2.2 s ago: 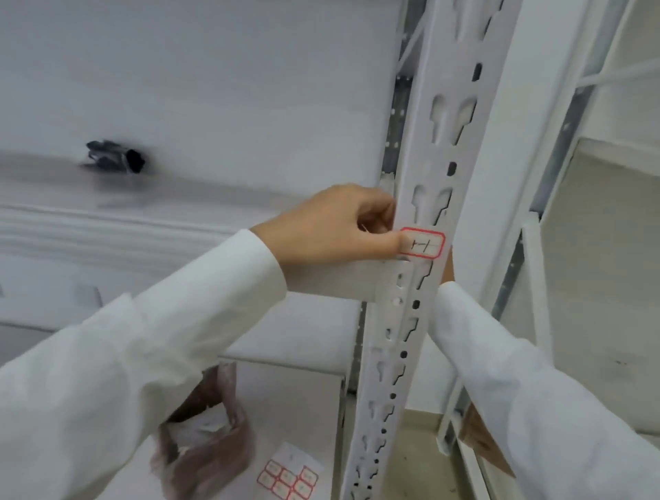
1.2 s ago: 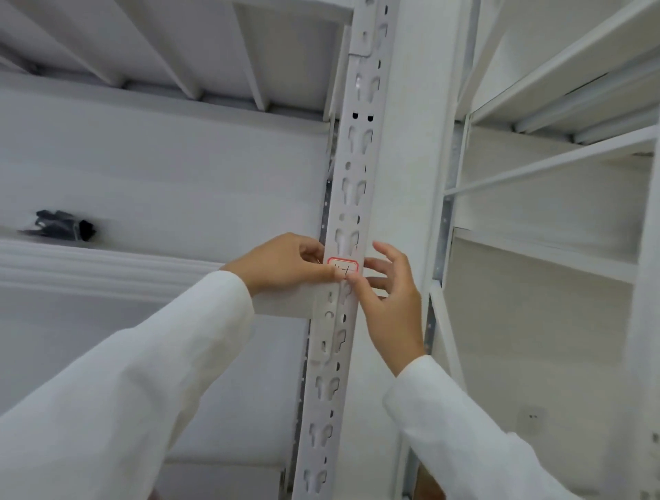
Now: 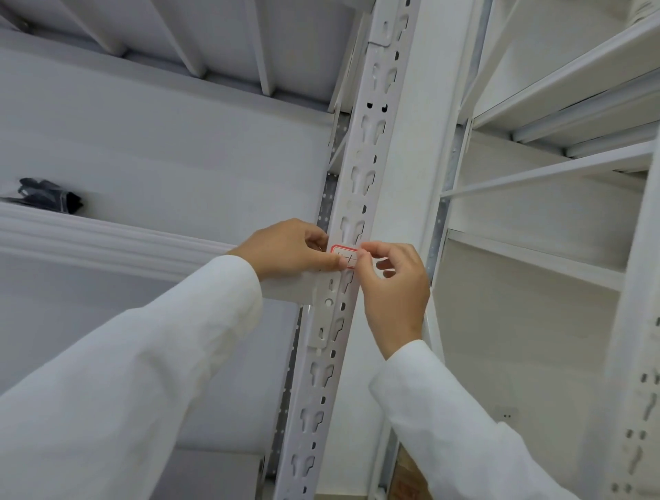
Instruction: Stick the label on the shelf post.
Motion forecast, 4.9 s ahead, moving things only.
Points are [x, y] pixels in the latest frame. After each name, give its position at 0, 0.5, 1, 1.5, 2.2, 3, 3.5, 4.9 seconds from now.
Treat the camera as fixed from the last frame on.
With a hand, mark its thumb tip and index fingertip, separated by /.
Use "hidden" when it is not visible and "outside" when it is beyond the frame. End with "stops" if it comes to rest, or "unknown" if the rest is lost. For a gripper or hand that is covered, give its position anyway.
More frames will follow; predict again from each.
left hand: [351, 259]/[324, 266] [353, 259]/[324, 267] [352, 258]/[328, 269] [345, 267]/[331, 266] [336, 268]/[329, 263] stops
right hand: [361, 250]/[358, 248] [364, 249]/[362, 249] [361, 247]/[359, 253] [341, 250]/[339, 241] [340, 243]/[340, 248] [337, 244]/[341, 250] [340, 250]/[341, 251] [333, 241]/[337, 239]

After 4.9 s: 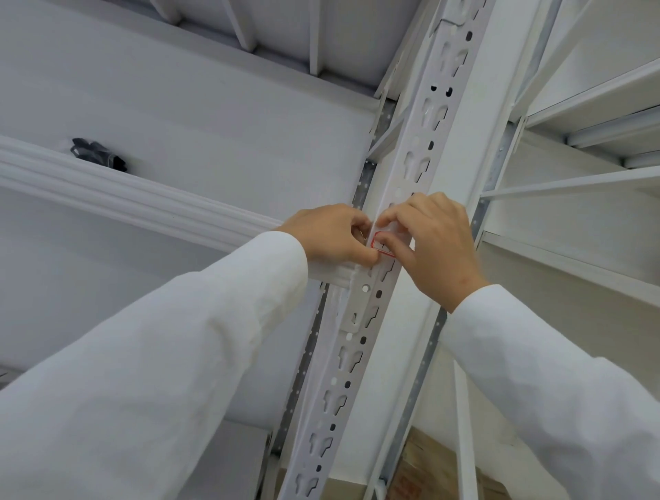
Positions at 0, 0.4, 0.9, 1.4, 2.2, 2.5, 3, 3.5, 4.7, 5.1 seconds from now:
left hand: [380, 254]/[366, 247] [378, 254]/[368, 247] [379, 255]/[365, 248] [381, 255]/[369, 247] [383, 256]/[368, 249] [375, 255]/[358, 248] [379, 257]/[371, 246] [388, 257]/[376, 246] [365, 225]/[372, 241] [368, 223]/[372, 242]
right hand: [379, 227]/[382, 225] [387, 220]/[389, 231] [381, 232]/[376, 225] [390, 220]/[386, 221] [390, 226]/[393, 218] [371, 229]/[396, 252] [387, 237]/[390, 251] [395, 245]/[400, 258] [406, 236]/[397, 235] [378, 255]/[404, 246]

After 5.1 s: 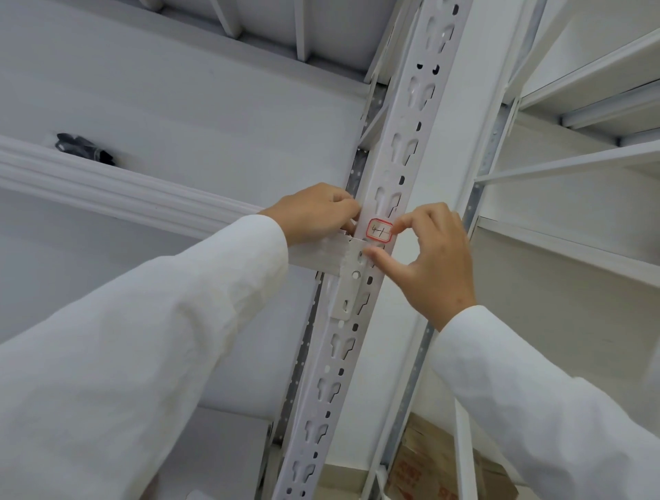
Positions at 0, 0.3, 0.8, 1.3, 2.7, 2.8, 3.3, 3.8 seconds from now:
small white label with red border: [379, 230] [374, 225] [389, 228] [382, 227] [390, 232] [394, 233] [396, 232] [400, 234]
right hand: [367, 241]/[393, 231] [377, 221]/[384, 227] [397, 221]/[393, 227] [385, 233]/[392, 233] [403, 219]/[393, 220] [407, 219]/[398, 222] [411, 222]/[394, 210] [433, 216]/[403, 221]

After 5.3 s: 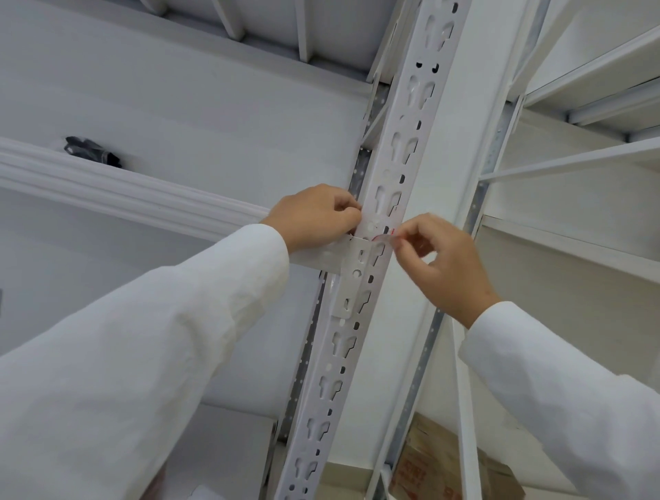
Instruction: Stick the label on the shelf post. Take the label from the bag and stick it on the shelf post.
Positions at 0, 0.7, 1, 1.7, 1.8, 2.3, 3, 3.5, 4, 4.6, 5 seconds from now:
small white label with red border: [393, 238] [120, 410] [113, 430] hidden hidden hidden hidden hidden hidden hidden hidden
left hand: [354, 211]/[368, 217] [64, 407]/[75, 403] [54, 428]/[68, 426] [72, 426]/[81, 435] [83, 420]/[93, 425] [265, 269]/[274, 263] [359, 241]/[364, 204] [361, 242]/[366, 206] [357, 240]/[365, 206] stops
right hand: [396, 238]/[394, 245] [122, 416]/[138, 424] [102, 437]/[124, 444] [143, 415]/[140, 425] [153, 403]/[150, 414] [291, 316]/[292, 317] [392, 240]/[390, 225] [389, 235]/[389, 224] [391, 236]/[391, 224] [379, 234]/[382, 242] [390, 239]/[388, 227]

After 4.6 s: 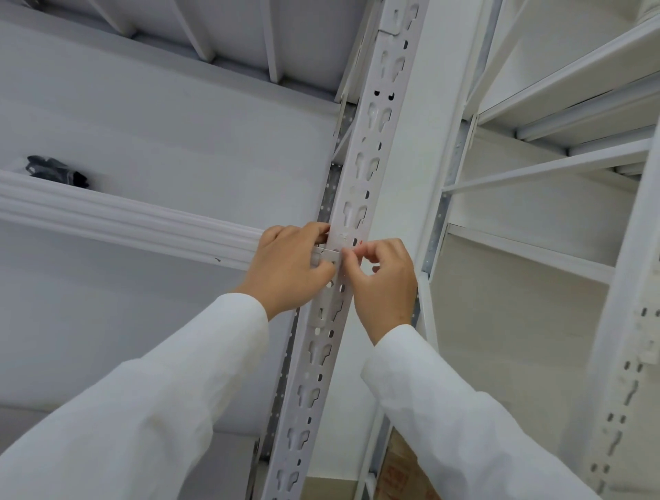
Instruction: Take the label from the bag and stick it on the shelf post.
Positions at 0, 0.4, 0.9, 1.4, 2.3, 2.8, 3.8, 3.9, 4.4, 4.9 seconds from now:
left hand: [329, 254]/[335, 223] [326, 255]/[334, 221] [325, 256]/[334, 224] [326, 257]/[335, 225] [323, 257]/[332, 227] [325, 257]/[332, 226] [321, 259]/[330, 227] [322, 259]/[330, 228] [320, 258]/[332, 226] [212, 345]/[231, 319]
right hand: [348, 247]/[351, 254] [358, 251]/[356, 240] [366, 246]/[363, 239] [356, 246]/[355, 246] [358, 242]/[358, 237] [359, 238]/[364, 245] [363, 241]/[363, 238] [358, 242]/[359, 234] [377, 215]/[380, 225] [262, 304]/[266, 307]

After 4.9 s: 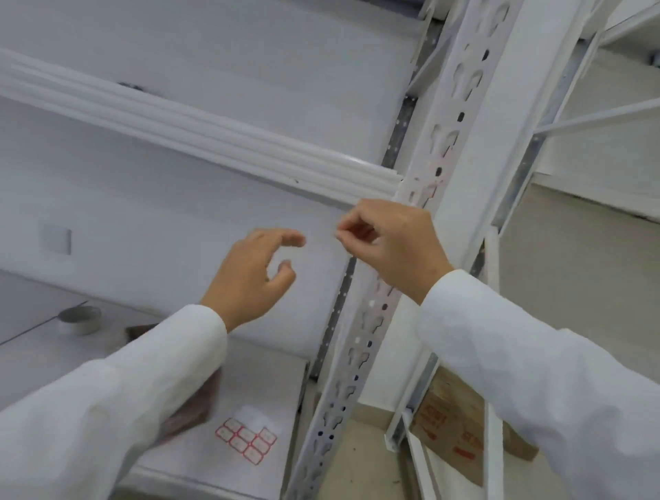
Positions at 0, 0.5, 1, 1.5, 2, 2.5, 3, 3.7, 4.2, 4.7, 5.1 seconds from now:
left hand: [291, 260]/[305, 240] [124, 318]/[134, 310] [130, 325]/[139, 319] [142, 315]/[152, 311] [302, 240]/[307, 222] [402, 189]/[414, 153] [403, 191]/[411, 156] [405, 192]/[418, 162] [404, 194]/[417, 170] [297, 272]/[309, 259] [147, 333]/[155, 332]
right hand: [341, 225]/[344, 229] [190, 310]/[175, 302] [187, 317]/[179, 327] [186, 307]/[192, 308] [379, 206]/[375, 210] [440, 179]/[433, 194] [441, 183]/[466, 199] [448, 184]/[442, 197] [458, 191]/[446, 199] [365, 225]/[367, 235] [192, 315]/[185, 318]

